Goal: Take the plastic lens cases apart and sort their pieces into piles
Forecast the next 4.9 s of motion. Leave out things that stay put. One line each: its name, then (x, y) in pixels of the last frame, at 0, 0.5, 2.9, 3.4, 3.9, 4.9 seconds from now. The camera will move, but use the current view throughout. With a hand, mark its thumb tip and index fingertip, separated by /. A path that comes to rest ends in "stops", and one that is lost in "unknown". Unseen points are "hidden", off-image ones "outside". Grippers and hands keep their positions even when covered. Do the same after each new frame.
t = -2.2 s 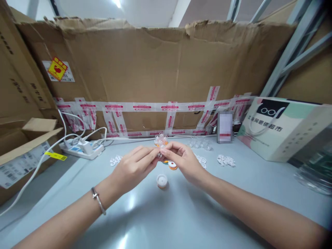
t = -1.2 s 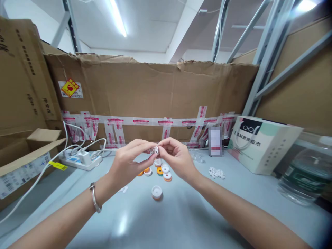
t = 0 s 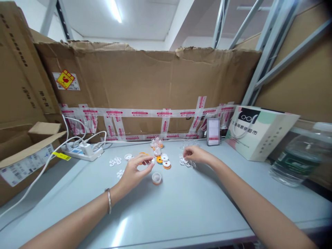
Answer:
orange lens case cap: (157, 181) (157, 181) (157, 181) (157, 181) (157, 181) (159, 203)
white round cap liner: (157, 177) (157, 177) (157, 177) (157, 177) (157, 177) (159, 200)
right hand: (187, 158)/(185, 158) (156, 168)/(157, 167) unknown

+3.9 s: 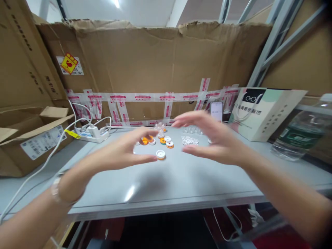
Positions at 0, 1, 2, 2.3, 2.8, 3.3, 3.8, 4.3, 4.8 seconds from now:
orange lens case cap: (161, 156) (163, 172) (162, 169) (162, 169) (162, 169) (162, 169) (162, 169) stops
white round cap liner: (161, 154) (163, 170) (172, 139) (176, 139) (161, 148) (139, 138) stops
left hand: (155, 159)/(158, 135) (164, 181)/(164, 168) (159, 174)/(164, 167) (162, 175)/(164, 167) (155, 150)/(158, 150) (140, 140)/(140, 140) (161, 165)/(162, 164) (163, 167)/(161, 166) (161, 165)/(159, 167)
right hand: (177, 150)/(171, 130) (169, 183)/(162, 166) (171, 143)/(169, 135) (174, 143)/(174, 138) (163, 154)/(162, 141) (164, 159)/(164, 154) (164, 178)/(163, 164) (164, 176)/(163, 166) (164, 174)/(164, 167)

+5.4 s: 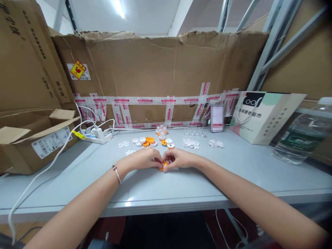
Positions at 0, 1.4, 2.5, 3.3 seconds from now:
left hand: (162, 167)/(162, 167) (134, 149)/(134, 151) (164, 167)/(161, 159) (163, 165)/(159, 157)
right hand: (166, 174)/(164, 166) (165, 173)/(161, 164) (165, 163)/(165, 165) (163, 163)/(164, 161)

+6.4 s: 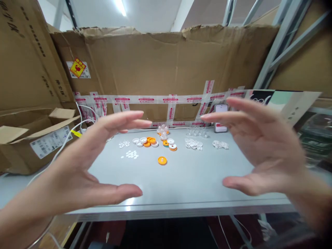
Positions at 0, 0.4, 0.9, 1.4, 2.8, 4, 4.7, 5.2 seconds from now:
orange lens case cap: (162, 160) (162, 160) (162, 160) (164, 164) (165, 169) (164, 167) (165, 168) (170, 146)
tiny white plug: (162, 160) (162, 160) (162, 160) (164, 163) hidden (119, 141) (112, 148) hidden
left hand: (131, 188)/(128, 117) (147, 179)/(152, 149) (149, 179)/(153, 157) (166, 168)/(165, 161) (163, 166)/(161, 169) (119, 145)/(120, 147) (112, 151)/(110, 152) (151, 152)/(154, 154)
right hand: (225, 184)/(235, 104) (188, 176)/(181, 145) (184, 180)/(176, 153) (174, 175)/(166, 162) (166, 174)/(166, 166) (166, 173)/(164, 165) (167, 174)/(164, 165) (170, 151)/(170, 144)

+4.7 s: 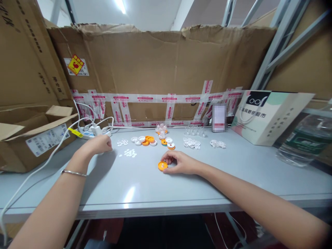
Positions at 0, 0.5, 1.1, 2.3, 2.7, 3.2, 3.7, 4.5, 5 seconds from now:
orange lens case cap: (163, 166) (168, 145) (167, 148) (171, 145) stops
small white plastic disc: hidden (162, 166) (143, 140) (122, 142) (122, 142) hidden hidden hidden hidden
clear lens case cup: hidden hidden hidden hidden hidden hidden (165, 132) (161, 146) (162, 151)
lens case cap with white holder: hidden hidden hidden hidden hidden hidden hidden (161, 150) (163, 157)
left hand: (110, 150)/(108, 151) (149, 151)/(152, 152) (142, 140)/(145, 142) (117, 144)/(123, 141) (118, 144)/(123, 141) (127, 132)/(125, 137) (168, 136)/(162, 133) (164, 155)/(162, 150) (165, 164)/(163, 154)
right hand: (164, 172)/(162, 164) (168, 149)/(168, 142) (167, 152)/(167, 145) (170, 146)/(170, 140) (171, 147)/(171, 139) (176, 139)/(177, 142) (177, 138)/(179, 144) (175, 139)/(176, 145) (175, 140)/(176, 146)

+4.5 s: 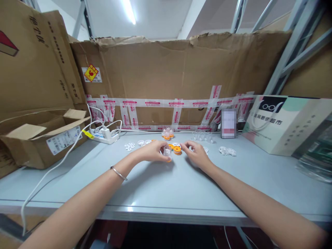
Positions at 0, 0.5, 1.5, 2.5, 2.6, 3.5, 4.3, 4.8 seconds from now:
clear lens case cup: (167, 151) (168, 156) (170, 156) (171, 157) (171, 157) (172, 156) (172, 156) (219, 130)
lens case cap with white holder: (168, 155) (169, 162) stops
left hand: (170, 160)/(168, 155) (171, 170)/(169, 159) (173, 168)/(166, 162) (171, 170)/(168, 165) (172, 170)/(168, 165) (172, 170)/(165, 165) (170, 169)/(168, 166) (173, 169)/(169, 164)
right hand: (181, 144)/(183, 151) (181, 145)/(182, 152) (170, 164)/(173, 158) (171, 160)/(170, 159) (172, 160)/(170, 159) (167, 164)/(171, 154) (167, 164)/(170, 158) (213, 131)/(215, 129)

